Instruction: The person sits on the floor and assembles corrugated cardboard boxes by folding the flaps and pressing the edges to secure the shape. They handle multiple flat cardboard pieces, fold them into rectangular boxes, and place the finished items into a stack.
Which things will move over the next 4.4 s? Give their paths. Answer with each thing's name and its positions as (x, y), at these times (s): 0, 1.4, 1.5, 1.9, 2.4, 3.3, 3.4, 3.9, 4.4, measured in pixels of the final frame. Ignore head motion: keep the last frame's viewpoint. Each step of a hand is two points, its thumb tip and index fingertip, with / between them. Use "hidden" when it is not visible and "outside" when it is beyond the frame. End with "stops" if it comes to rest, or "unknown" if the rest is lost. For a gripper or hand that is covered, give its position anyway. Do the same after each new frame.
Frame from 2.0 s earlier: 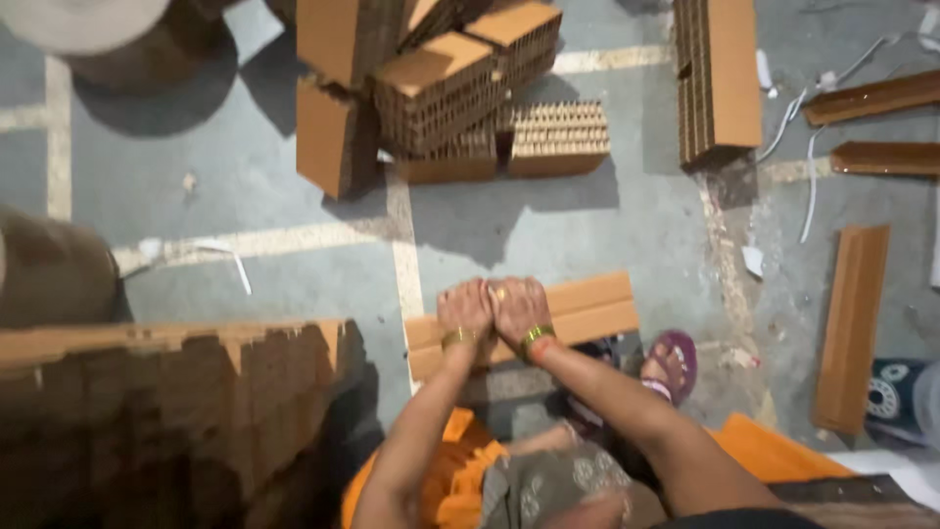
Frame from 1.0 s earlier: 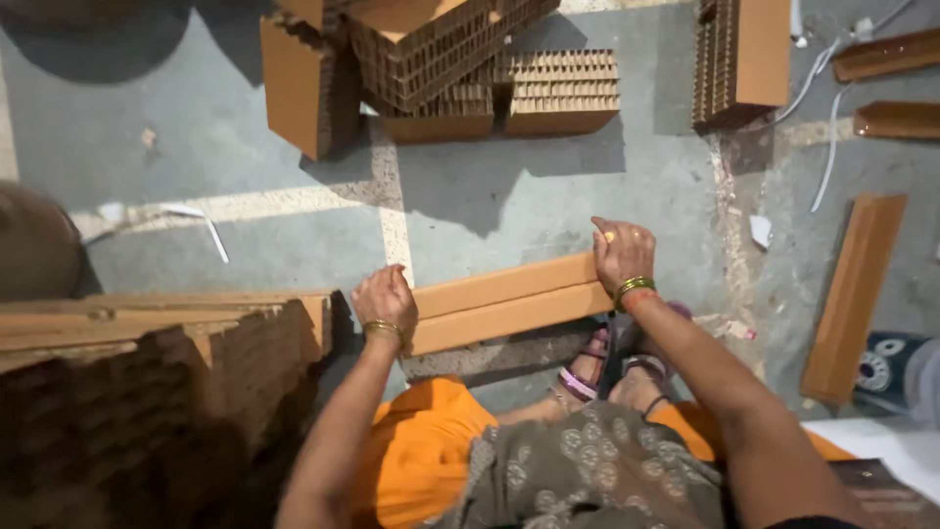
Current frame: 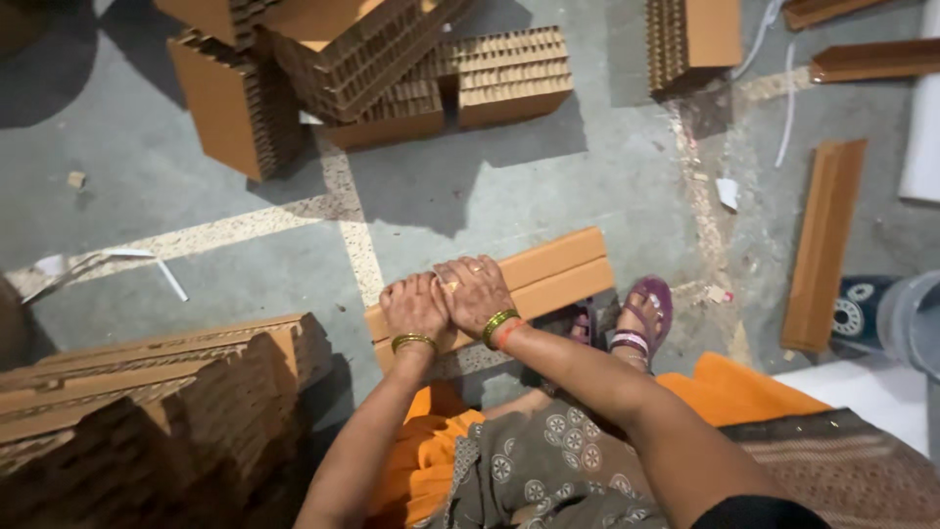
honeycomb cardboard block with edge strips: (492, 298) (490, 294) (492, 301) (490, 292) (497, 301) (795, 399) (830, 446) outside hidden
left hand: (435, 282)/(429, 276) (452, 304)/(430, 272) (458, 312)/(436, 278) (449, 304)/(429, 273) (413, 324)/(396, 308) outside outside outside outside
right hand: (445, 289)/(440, 266) (478, 282)/(473, 255) (465, 295)/(459, 269) (456, 294)/(452, 264) (487, 322)/(446, 269) (851, 336)/(755, 267) (878, 384)/(769, 300) outside outside

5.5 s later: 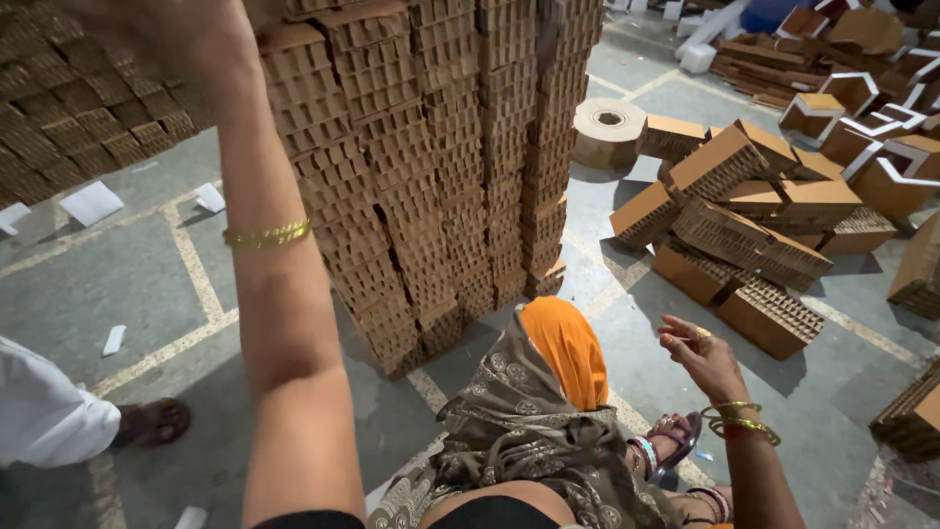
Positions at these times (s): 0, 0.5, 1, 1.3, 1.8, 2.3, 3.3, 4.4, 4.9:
left hand: outside outside/(138, 5) outside (465, 189)/(467, 182) (596, 384)/(595, 377) (590, 397)/(582, 396) (579, 376)/(578, 374) (632, 408)/(628, 405) (533, 428)/(539, 412)
right hand: (667, 337)/(665, 318) (673, 344)/(671, 328) (678, 346)/(677, 328) (779, 336)/(777, 325) (884, 341)/(894, 329) (857, 348)/(859, 333) (856, 355)/(854, 345) outside outside

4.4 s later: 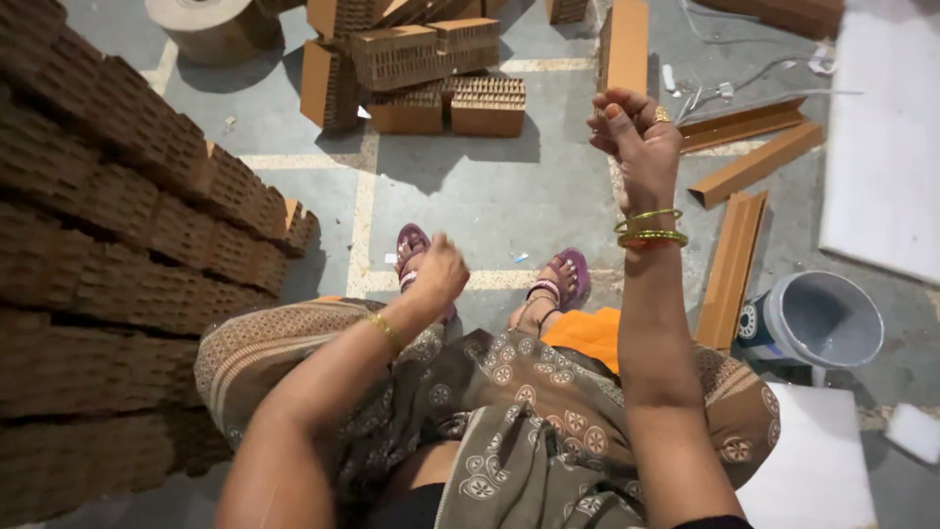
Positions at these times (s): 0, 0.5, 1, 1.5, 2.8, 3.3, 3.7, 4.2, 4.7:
notched honeycomb cardboard block: (446, 107) (446, 107) (446, 107) (446, 107) (446, 107) (444, 114) (445, 155) (445, 157) (461, 178)
left hand: (451, 279)/(447, 278) (398, 367)/(392, 348) (402, 368)/(406, 354) (425, 221)/(458, 245) (498, 166)/(466, 136) (487, 125)/(491, 77) (482, 172)/(497, 136) (459, 194)/(459, 142) (476, 187)/(486, 161)
right hand: (610, 107)/(609, 95) (595, 108)/(592, 96) (578, 110)/(573, 101) (568, 122)/(536, 106) (519, 219)/(521, 206) (638, 171)/(632, 172) (597, 161)/(598, 157) (579, 180)/(585, 174) (683, 211)/(716, 201)

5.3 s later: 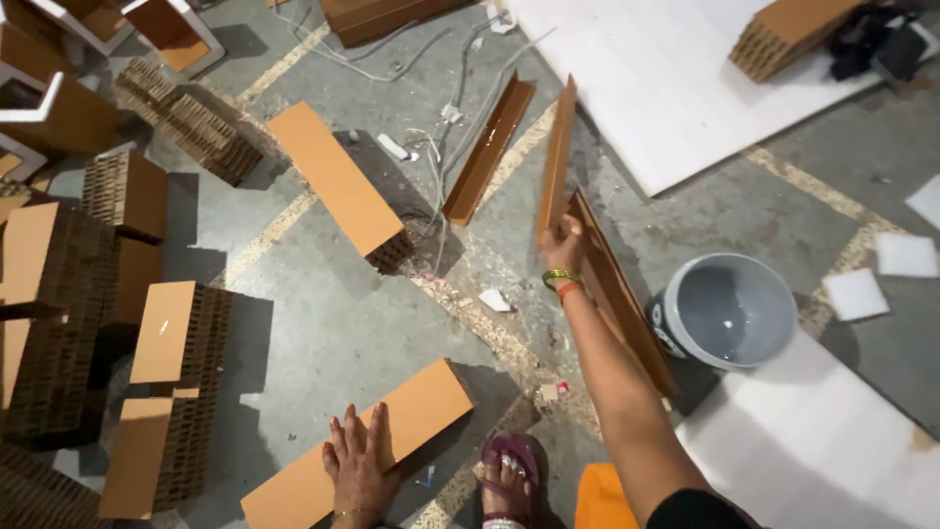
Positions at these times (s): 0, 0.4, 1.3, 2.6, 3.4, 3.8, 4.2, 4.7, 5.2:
notched honeycomb cardboard block: (360, 448) (361, 459) (358, 475) stops
V-shaped cardboard edge strip: (558, 159) (517, 155) outside (228, 490) (296, 465) (344, 488) outside (318, 512) outside
left hand: (404, 469)/(379, 403) (406, 447)/(374, 401) outside outside outside/(338, 502) outside/(316, 518) outside outside/(283, 527) outside
right hand: (544, 227)/(558, 215) (544, 231)/(534, 212) outside/(319, 442) outside outside/(350, 473) outside/(324, 506) outside outside/(352, 501) outside/(291, 499)

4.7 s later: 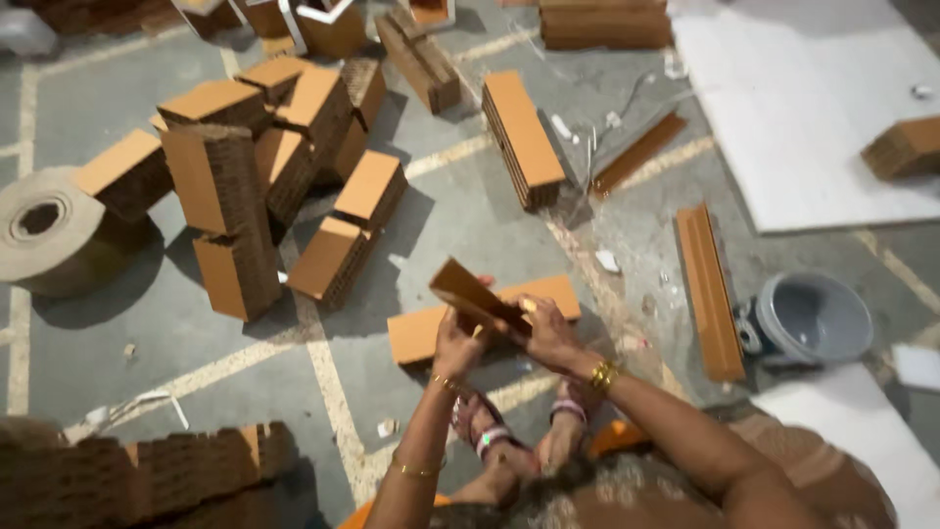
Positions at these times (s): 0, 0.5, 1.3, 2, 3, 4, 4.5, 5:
V-shaped cardboard edge strip: (482, 304) (468, 299) (369, 323) (235, 362) (31, 391) (73, 372) (113, 299) (199, 323)
left hand: (504, 325)/(484, 283) (468, 313)/(445, 266) (343, 329)/(332, 290) (270, 368)/(243, 347) (224, 381)/(202, 347) (271, 381)/(267, 348) (340, 335)/(329, 321) (202, 333)/(185, 319)
right hand: (501, 326)/(509, 305) (490, 334)/(485, 275) (415, 360)/(387, 283) (306, 378)/(284, 344) (357, 390)/(318, 334) (365, 400)/(328, 322) (374, 339)/(369, 324) (387, 359)/(362, 310)

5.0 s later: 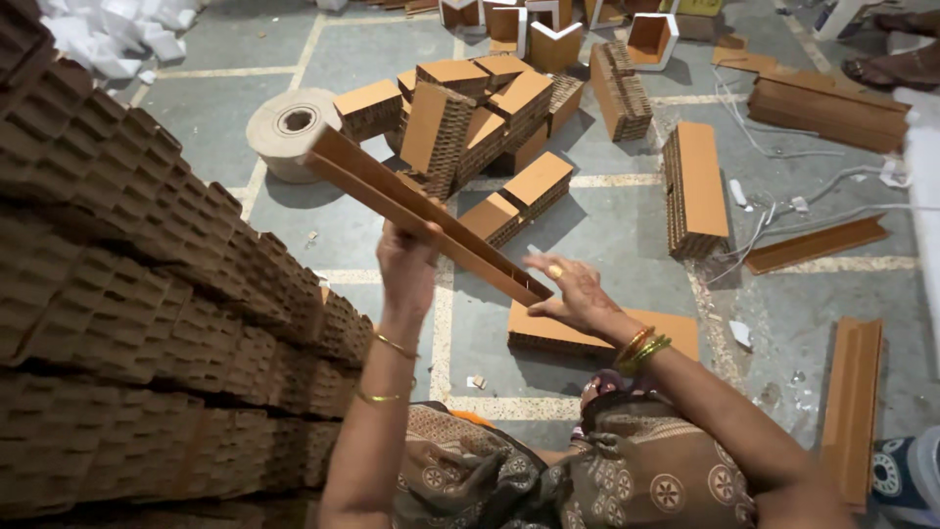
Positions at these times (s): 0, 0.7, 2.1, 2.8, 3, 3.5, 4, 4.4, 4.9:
V-shaped cardboard edge strip: (426, 220) (489, 257) (500, 291) (471, 267) (477, 269) (458, 256) (419, 254) (410, 256) (371, 229)
left hand: (437, 224)/(428, 210) (505, 249)/(489, 235) (488, 272)/(488, 252) (499, 275)/(491, 258) (498, 279)/(491, 263) (485, 276)/(482, 261) (459, 269)/(445, 236) (505, 282)/(499, 264) (497, 274)/(486, 260)
right hand: (532, 310)/(528, 263) (526, 288)/(523, 271) (503, 279)/(501, 270) (487, 298)/(491, 275) (485, 297)/(492, 279) (496, 298)/(512, 290) (517, 303)/(520, 267) (498, 306)/(506, 280) (527, 292)/(541, 281)

